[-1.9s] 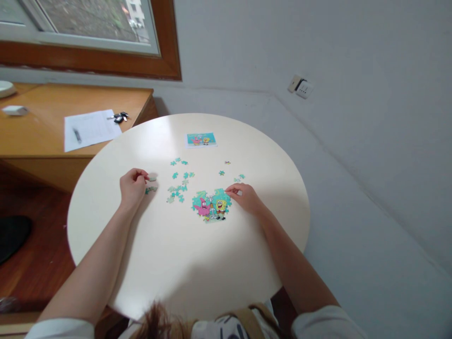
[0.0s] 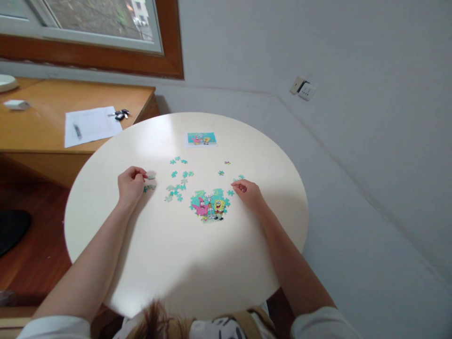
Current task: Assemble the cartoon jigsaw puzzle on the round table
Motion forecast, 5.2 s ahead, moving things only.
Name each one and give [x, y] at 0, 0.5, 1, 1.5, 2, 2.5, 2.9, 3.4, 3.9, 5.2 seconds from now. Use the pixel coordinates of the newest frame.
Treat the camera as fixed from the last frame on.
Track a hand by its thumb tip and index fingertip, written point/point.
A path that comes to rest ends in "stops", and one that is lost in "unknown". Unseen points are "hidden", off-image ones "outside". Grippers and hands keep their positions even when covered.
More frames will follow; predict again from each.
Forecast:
left hand: [142, 177]/[146, 174] [141, 178]/[145, 175] [141, 178]/[146, 175] [143, 178]/[148, 175] [150, 178]/[157, 175] [161, 178]/[167, 179] [172, 184]/[174, 184] [180, 201]/[181, 192] [166, 179]/[167, 183] [144, 176]/[147, 178]

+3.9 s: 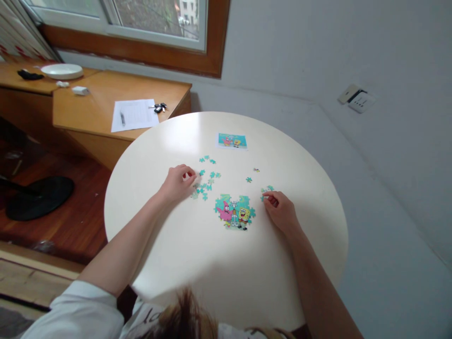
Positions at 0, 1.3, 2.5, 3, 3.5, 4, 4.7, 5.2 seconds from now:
left hand: [195, 176]/[195, 179] [174, 170]/[176, 172] [210, 192]/[215, 182] [206, 190]/[208, 183] [203, 190]/[203, 180] [192, 180]/[191, 183] [193, 193]/[193, 190] [193, 192]/[192, 190]

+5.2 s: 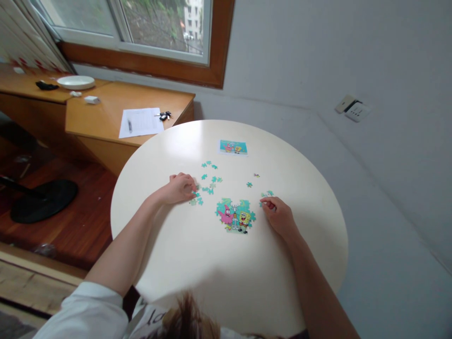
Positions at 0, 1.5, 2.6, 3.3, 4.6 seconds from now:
left hand: [195, 196]/[194, 194] [194, 189]/[193, 192] [185, 176]/[188, 177] [184, 174]/[187, 175] [180, 169]/[187, 169]
right hand: [264, 203]/[260, 203] [276, 199]/[270, 196] [281, 199]/[274, 194] [279, 202]/[273, 194] [274, 203]/[267, 196]

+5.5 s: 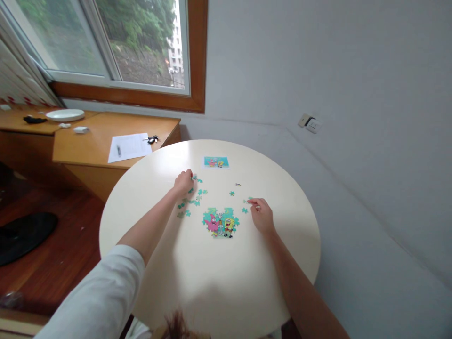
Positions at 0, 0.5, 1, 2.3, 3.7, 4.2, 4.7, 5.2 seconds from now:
turquoise jigsaw piece: [193, 177] [206, 192] [205, 198] [191, 191] stops
pale green jigsaw piece: hidden hidden hidden [193, 202] [193, 200] [182, 195] [176, 191] [172, 192]
left hand: [191, 182]/[193, 177] [205, 190]/[208, 188] [206, 198]/[206, 196] [182, 193]/[185, 195] [191, 203]/[194, 204] [182, 193]/[179, 198] [172, 191]/[173, 195] [162, 190]/[168, 192]

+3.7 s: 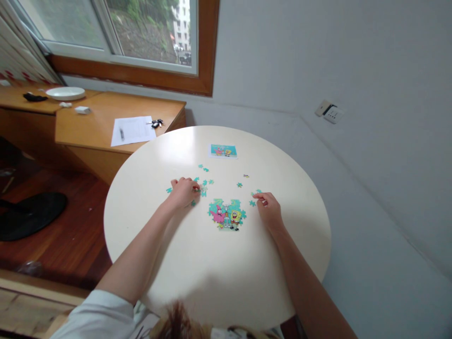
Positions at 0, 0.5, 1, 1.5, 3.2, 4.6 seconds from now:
pale green jigsaw piece: [198, 189] [187, 183] [181, 179] [177, 180] [177, 180] hidden
left hand: [196, 192]/[199, 193] [187, 182]/[183, 186] [176, 179]/[178, 183] [166, 178]/[172, 179] [168, 176]/[168, 174] [184, 181]/[189, 178]

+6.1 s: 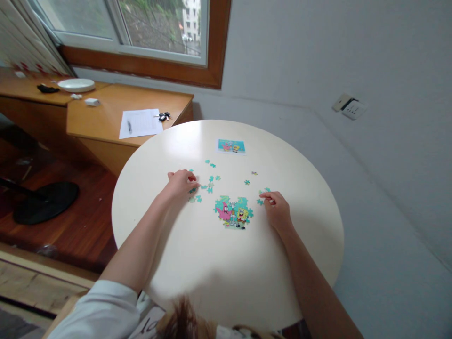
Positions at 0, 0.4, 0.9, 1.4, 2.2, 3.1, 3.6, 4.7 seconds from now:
left hand: [197, 183]/[195, 184] [196, 186]/[196, 185] [194, 183]/[196, 182] [188, 179]/[193, 179] [188, 178]/[187, 178] [174, 166]/[172, 166] [175, 164]/[171, 166] [179, 163]/[175, 166]

